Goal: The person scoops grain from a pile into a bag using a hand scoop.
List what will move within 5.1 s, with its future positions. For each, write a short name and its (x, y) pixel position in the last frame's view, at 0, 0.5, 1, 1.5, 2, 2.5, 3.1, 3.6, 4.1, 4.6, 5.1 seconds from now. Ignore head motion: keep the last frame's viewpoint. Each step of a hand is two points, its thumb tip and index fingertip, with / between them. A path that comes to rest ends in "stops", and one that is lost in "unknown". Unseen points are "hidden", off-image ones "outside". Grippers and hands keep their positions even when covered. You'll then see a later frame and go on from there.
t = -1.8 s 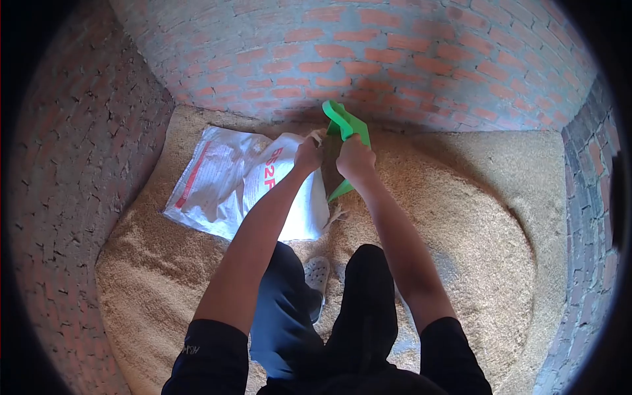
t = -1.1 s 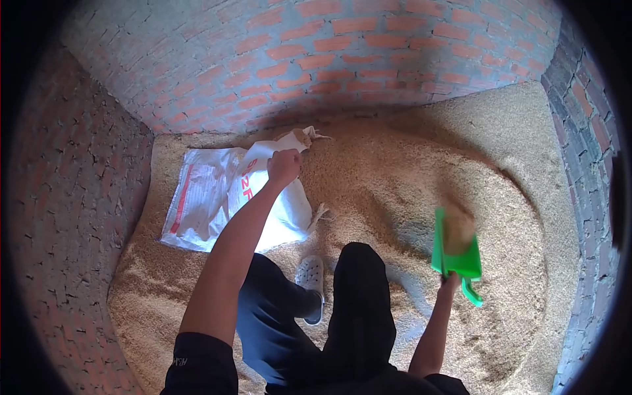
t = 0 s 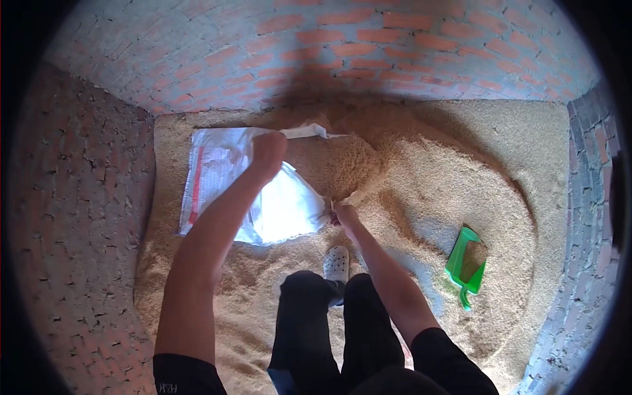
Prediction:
green plastic scoop: (465, 264) (465, 264) (465, 264) (465, 264) (465, 264) (465, 264) (465, 264) (465, 264) (467, 261) (469, 257) (506, 272)
white woven sack with red print: (255, 186) (147, 131) (120, 152) (262, 176) (312, 175) stops
left hand: (277, 142)/(276, 144) (55, 113)/(61, 100) (53, 105)/(62, 91) (272, 103)/(281, 91) (379, 176)/(378, 144) (395, 255)/(394, 226) (407, 192)/(418, 173) (405, 205)/(418, 188) (409, 204)/(422, 186) (396, 195)/(406, 175) (400, 190)/(411, 171)
right hand: (333, 199)/(330, 212) (62, 168)/(74, 185) (76, 188)/(84, 203) (310, 212)/(313, 220) (377, 293)/(375, 297) (425, 317)/(427, 324) (453, 273)/(455, 286) (444, 273)/(452, 287) (456, 271)/(460, 276) (463, 269)/(460, 271) (495, 286)/(504, 292)

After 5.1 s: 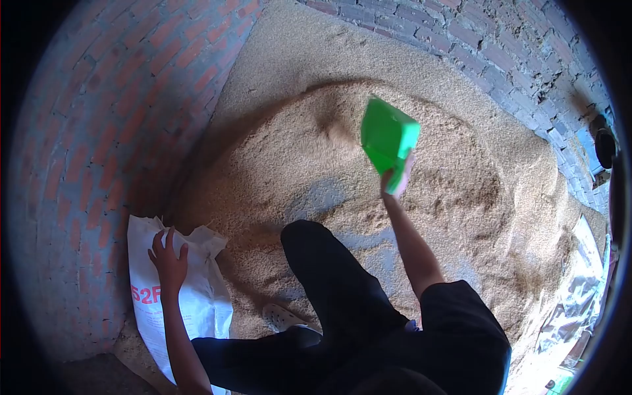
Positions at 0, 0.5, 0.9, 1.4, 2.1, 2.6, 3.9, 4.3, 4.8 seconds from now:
green plastic scoop: (388, 138) (506, 224) (459, 177) (451, 176) (450, 175) (447, 175) (343, 183) (308, 205) (309, 208)
white woven sack with red print: (181, 294) (181, 294) (181, 294) (181, 294) (181, 294) (181, 294) (181, 294) (171, 298) (173, 316)
left hand: (183, 248)/(171, 229) (168, 256)/(155, 239) unknown
right hand: (395, 161)/(408, 150) (489, 232)/(488, 236) (449, 184)/(449, 187) (433, 184)/(434, 183) (430, 184)/(438, 183) (429, 183)/(436, 184) (336, 198)/(334, 196) (309, 226)/(311, 224) (314, 218)/(313, 210)

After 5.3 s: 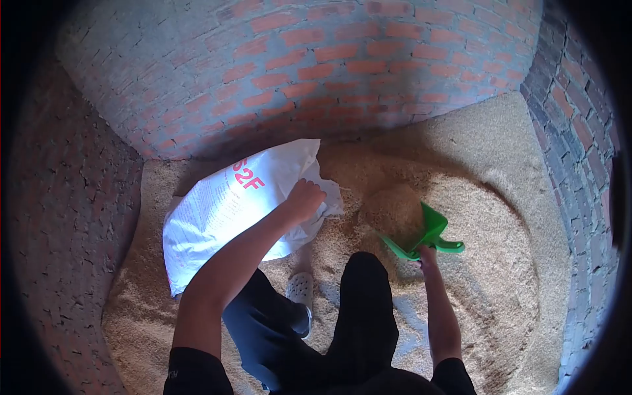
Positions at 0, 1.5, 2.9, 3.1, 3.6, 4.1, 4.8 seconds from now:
green plastic scoop: (415, 233) (483, 352) (474, 378) (480, 338) (446, 256) (418, 250) (362, 192)
white woven sack with red print: (242, 207) (278, 222) (278, 204) (278, 204) (278, 204) (270, 201) (249, 213)
left hand: (312, 200)/(315, 201) (318, 210)/(318, 206) (416, 393)/(427, 385) outside (348, 216)/(366, 203) (313, 189)/(315, 191) (312, 204)/(313, 207)
right hand: (417, 245)/(417, 242) (475, 365)/(474, 366) (461, 390)/(461, 390) (476, 351)/(477, 350) (446, 264)/(451, 265) (421, 262)/(427, 264) (391, 205)/(394, 197)

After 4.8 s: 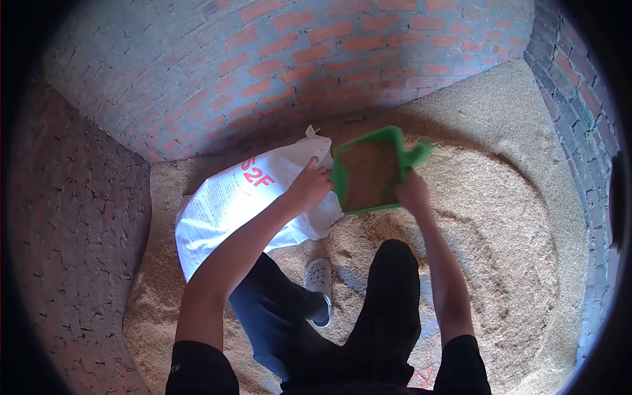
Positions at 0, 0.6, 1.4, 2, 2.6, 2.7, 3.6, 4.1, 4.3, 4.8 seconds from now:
green plastic scoop: (372, 171) (407, 189) outside (493, 385) (499, 376) (498, 377) (517, 382) outside (489, 385) (512, 344)
white woven sack with red print: (255, 202) (265, 199) (328, 215) (338, 215) (344, 217) (341, 216) (338, 222) (339, 223) (342, 221) (335, 215)
left hand: (321, 187)/(323, 191) (321, 193)/(325, 195) (334, 192)/(338, 191) (337, 194)/(342, 192) (347, 188)/(349, 186) (344, 189)/(347, 186) (341, 191)/(345, 186) (339, 192)/(343, 188) stops
right hand: (404, 182)/(406, 174) (433, 209)/(439, 200) outside (487, 394)/outside (493, 385)/(492, 389) (491, 387)/(492, 391) outside outside outside (505, 351)/(507, 352)

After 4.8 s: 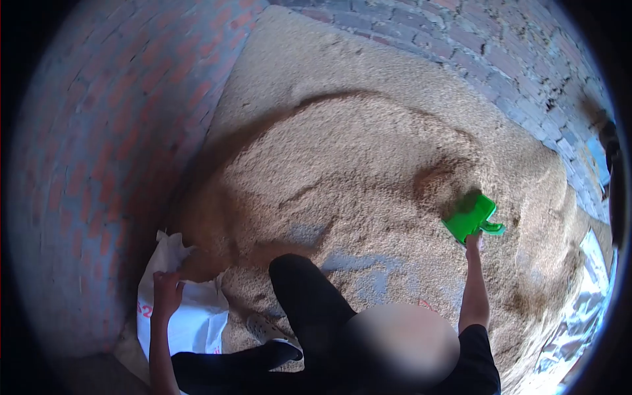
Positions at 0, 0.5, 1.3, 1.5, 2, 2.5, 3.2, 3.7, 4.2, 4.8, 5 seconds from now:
green plastic scoop: (470, 216) (439, 208) (378, 195) (402, 214) (335, 217) (366, 228) (284, 238) (281, 231) (240, 216) (196, 246) (190, 249)
white woven sack with red print: (183, 308) (183, 307) (173, 314) (175, 313) (171, 316) (171, 316) (173, 315) (169, 318) (171, 321) stops
left hand: (181, 286)/(181, 279) (184, 283)/(184, 279) (203, 291)/(204, 288) (201, 290)/(203, 290) (190, 287)/(185, 282) (185, 288)/(183, 284) (188, 284)/(182, 283) (175, 279)/(170, 283) (175, 288)/(161, 273) (174, 293)/(157, 277) (173, 292)/(155, 277)
right hand: (470, 228)/(474, 225) (445, 222)/(450, 213) (404, 210)/(406, 198) (420, 231)/(428, 213) (354, 231)/(360, 226) (386, 246)/(389, 235) (280, 253)/(283, 246) (283, 245)/(284, 239) (252, 232)/(251, 219) (215, 258)/(214, 239) (208, 261)/(204, 232)

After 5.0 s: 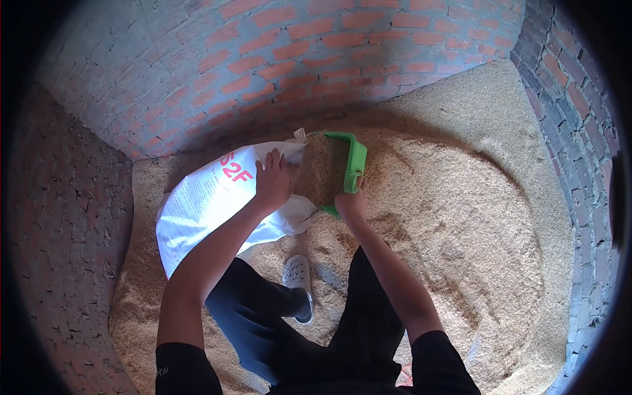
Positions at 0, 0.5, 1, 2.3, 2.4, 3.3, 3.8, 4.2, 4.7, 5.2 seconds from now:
green plastic scoop: (338, 170) (331, 162) (320, 152) (354, 154) (363, 161) (393, 186) (455, 225) (484, 365) (487, 362) (488, 303)
left hand: (284, 184)/(283, 157) (282, 166)/(278, 156) (292, 173)/(283, 163) (306, 139)/(297, 129) (323, 130)/(309, 113) (379, 135)/(378, 132) (357, 144)/(345, 144) (285, 177)/(291, 175) (332, 215)/(333, 210) (416, 374)/(419, 372)
right hand: (345, 194)/(363, 171) (341, 182)/(357, 159) (329, 174)/(351, 149) (377, 192)/(379, 186) (382, 197)/(385, 190) (419, 228)/(419, 218) (456, 256)/(460, 246) (472, 379)/(469, 390) (483, 364)/(481, 374) (480, 317)/(488, 322)

